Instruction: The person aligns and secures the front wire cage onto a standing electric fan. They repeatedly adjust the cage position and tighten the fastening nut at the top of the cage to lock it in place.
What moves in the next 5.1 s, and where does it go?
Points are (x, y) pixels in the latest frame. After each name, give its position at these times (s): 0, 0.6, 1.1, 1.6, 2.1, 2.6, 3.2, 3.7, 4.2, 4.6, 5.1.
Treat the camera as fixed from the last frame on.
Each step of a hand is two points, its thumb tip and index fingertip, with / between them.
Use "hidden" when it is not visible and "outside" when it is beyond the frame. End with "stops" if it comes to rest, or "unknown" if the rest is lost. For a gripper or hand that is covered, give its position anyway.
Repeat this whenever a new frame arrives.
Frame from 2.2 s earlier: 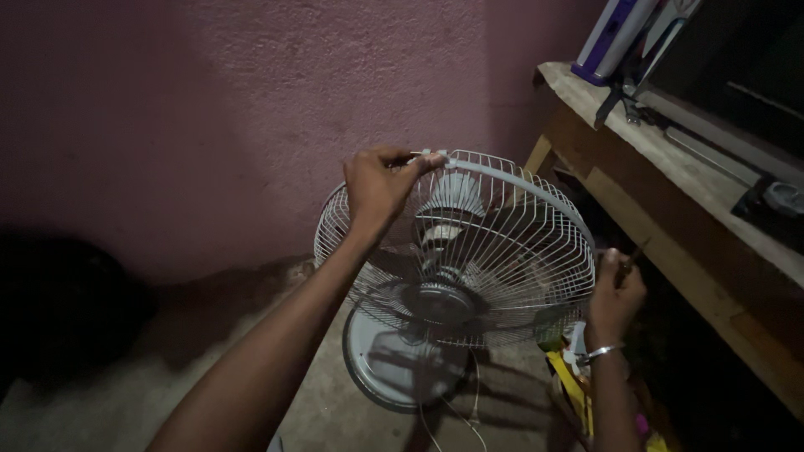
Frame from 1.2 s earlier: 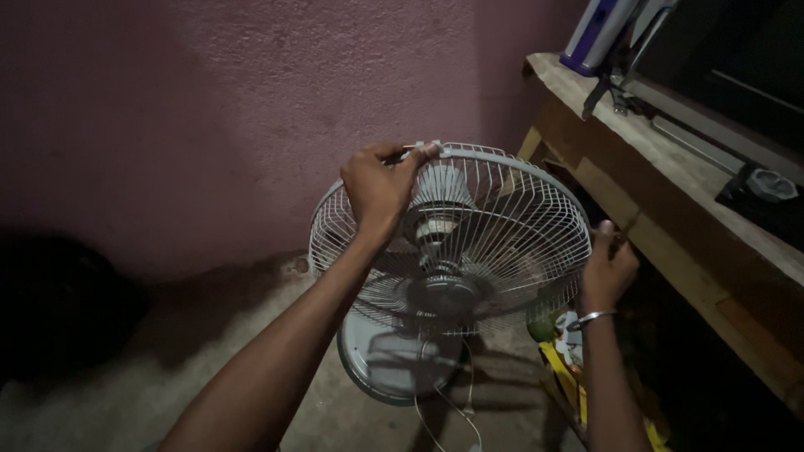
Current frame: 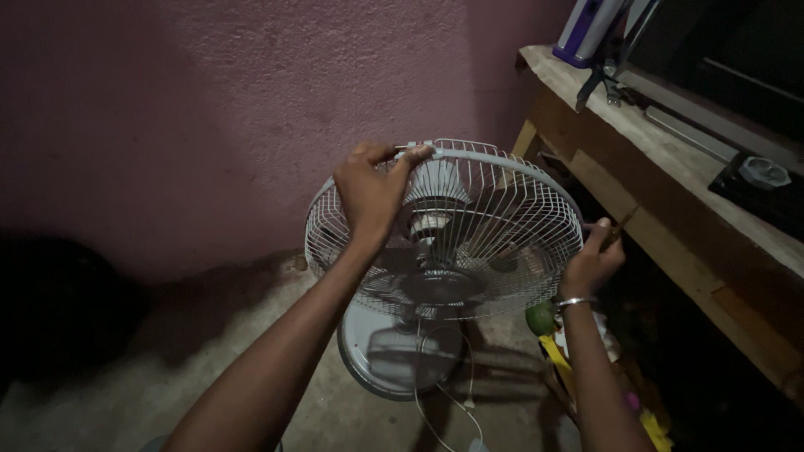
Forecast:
small screwdriver: (617, 231) (613, 234) (616, 233) (616, 233) (612, 230) (611, 231) (611, 260) (484, 322) (489, 320) (493, 319) (497, 308)
left hand: (423, 154)/(405, 154) (426, 158)/(405, 160) (402, 168)/(400, 160) (409, 173)/(402, 166) (408, 181)/(400, 172) (414, 182)/(402, 171) (407, 170)/(406, 162) (407, 171)/(402, 161) (409, 172)/(402, 161) (404, 171)/(398, 162) (401, 173)/(388, 167)
right hand: (606, 219)/(587, 228) (604, 222)/(585, 230) (607, 222)/(590, 228) (604, 222)/(589, 228) (603, 219)/(585, 226) (602, 218)/(585, 223) (609, 246)/(589, 254) (486, 299)/(471, 286) (491, 300)/(477, 293) (492, 299)/(480, 297) (503, 292)/(491, 290)

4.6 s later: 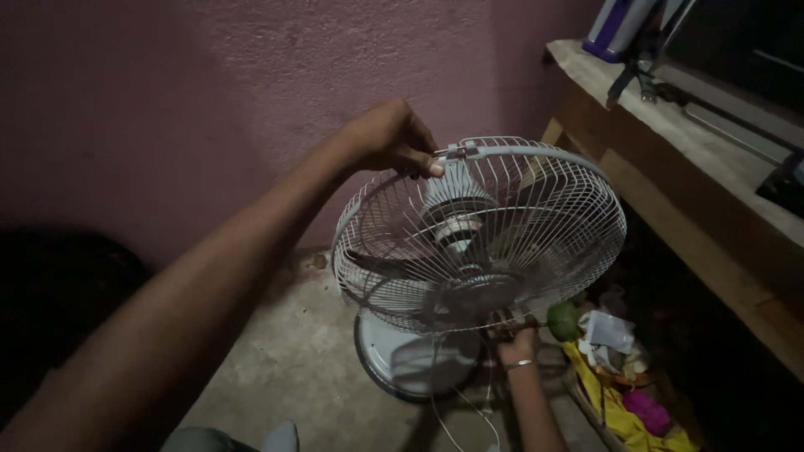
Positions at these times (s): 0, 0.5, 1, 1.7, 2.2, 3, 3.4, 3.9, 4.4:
small screwdriver: (523, 326) (528, 315) (524, 324) (522, 321) (522, 319) (549, 236) (536, 211) (543, 209) (562, 203)
left hand: (439, 172)/(433, 163) (436, 173)/(423, 168) (436, 174)/(431, 164) (442, 185)/(436, 174) (443, 185)/(439, 161) (444, 188)/(441, 159) (453, 178)/(450, 163) (407, 194)/(404, 182) (416, 209)/(426, 198)
right hand: (522, 305)/(510, 303) (534, 299)/(521, 296) (529, 304)/(516, 301) (524, 298)/(495, 292) (522, 301)/(501, 292) (528, 219)/(543, 214) (535, 216)/(557, 204) (537, 200)/(563, 198) (553, 199)/(577, 189)

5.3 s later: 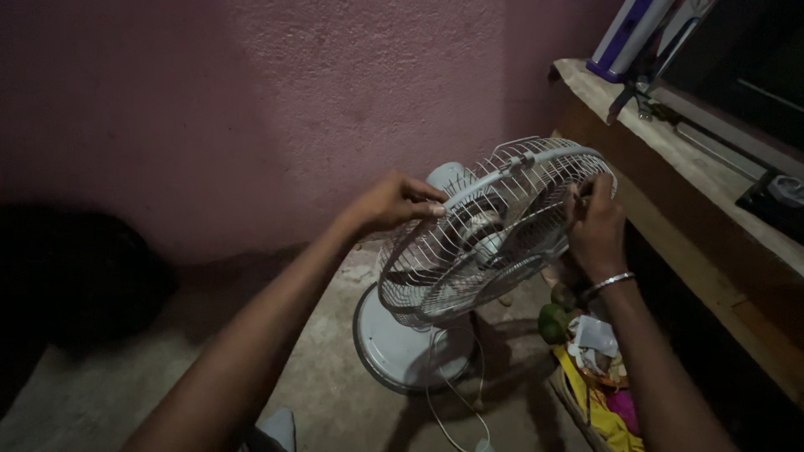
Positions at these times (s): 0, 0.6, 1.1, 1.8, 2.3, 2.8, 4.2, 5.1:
small screwdriver: (580, 198) (587, 199) (589, 199) (589, 195) (592, 196) hidden (575, 159) (567, 151)
left hand: (440, 212)/(447, 201) (443, 213)/(450, 201) (445, 210)/(450, 203) (447, 204)/(452, 199) (445, 205)/(446, 197) (426, 196)/(431, 192) (399, 181)/(391, 161) (509, 238)/(521, 151)
right hand: (570, 187)/(588, 186) (576, 189)/(593, 186) (579, 186)/(594, 184) (578, 184)/(592, 185) (574, 185)/(593, 182) (573, 191)/(565, 151) (561, 176)/(562, 163) (547, 176)/(553, 168)

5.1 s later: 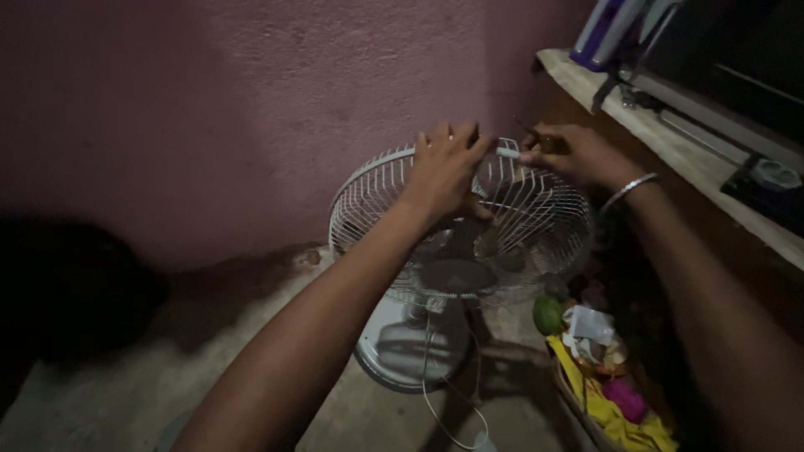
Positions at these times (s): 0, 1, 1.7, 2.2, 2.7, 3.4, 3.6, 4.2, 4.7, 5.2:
small screwdriver: (540, 138) (545, 134) (514, 135) (514, 140) (511, 144) (502, 129) (504, 133) stops
left hand: (487, 226)/(494, 139) (488, 213)/(505, 111) (489, 211)/(496, 91) (490, 212)/(488, 91) (492, 208)/(474, 86) (474, 204)/(434, 130) (474, 207)/(440, 136) (474, 207)/(432, 153) (474, 207)/(432, 151) (473, 209)/(432, 146)
right hand: (521, 163)/(528, 156) (526, 155)/(547, 145) (506, 145)/(512, 128) (512, 151)/(510, 133) (502, 157)/(506, 135) (504, 145)/(516, 134) (503, 150)/(512, 137) (516, 150)/(508, 135) (511, 149)/(508, 133) (506, 146)/(502, 133)

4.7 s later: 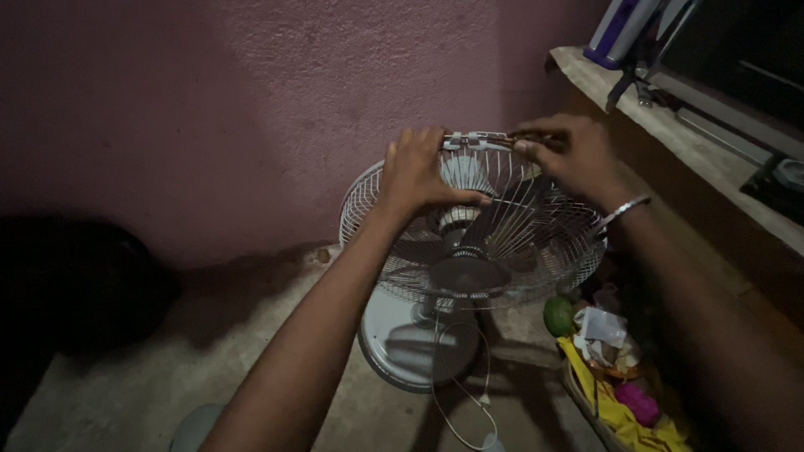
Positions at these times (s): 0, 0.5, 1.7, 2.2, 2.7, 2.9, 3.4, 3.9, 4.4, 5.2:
right hand: (524, 151)/(521, 135) (519, 148)/(515, 136) (502, 144)/(507, 137) (500, 150)/(509, 145) (499, 144)/(513, 135) (501, 143)/(520, 142) (520, 145)/(522, 131) (511, 150)/(511, 141) (501, 153)/(517, 151) (513, 159)/(516, 149)

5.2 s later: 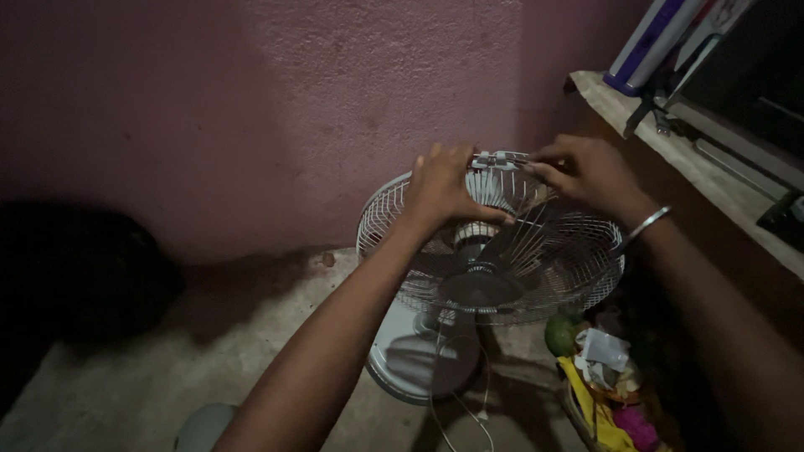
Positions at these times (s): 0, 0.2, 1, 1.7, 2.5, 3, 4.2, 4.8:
small screwdriver: (536, 159) (539, 160) (536, 157) (540, 166) (580, 172) (581, 170) (587, 193) (595, 206)
left hand: (509, 230)/(474, 164) (510, 230)/(474, 170) (507, 230)/(471, 174) (506, 228)/(470, 173) (506, 227)/(469, 168) (511, 226)/(472, 148) (526, 232)/(470, 167) (475, 180)/(480, 172)
right hand: (532, 175)/(535, 165) (531, 173)/(538, 167) (525, 170)/(534, 159) (522, 165)/(535, 157) (550, 229)/(574, 163) (557, 229)/(577, 167) (577, 222)/(579, 175) (587, 222)/(587, 176)

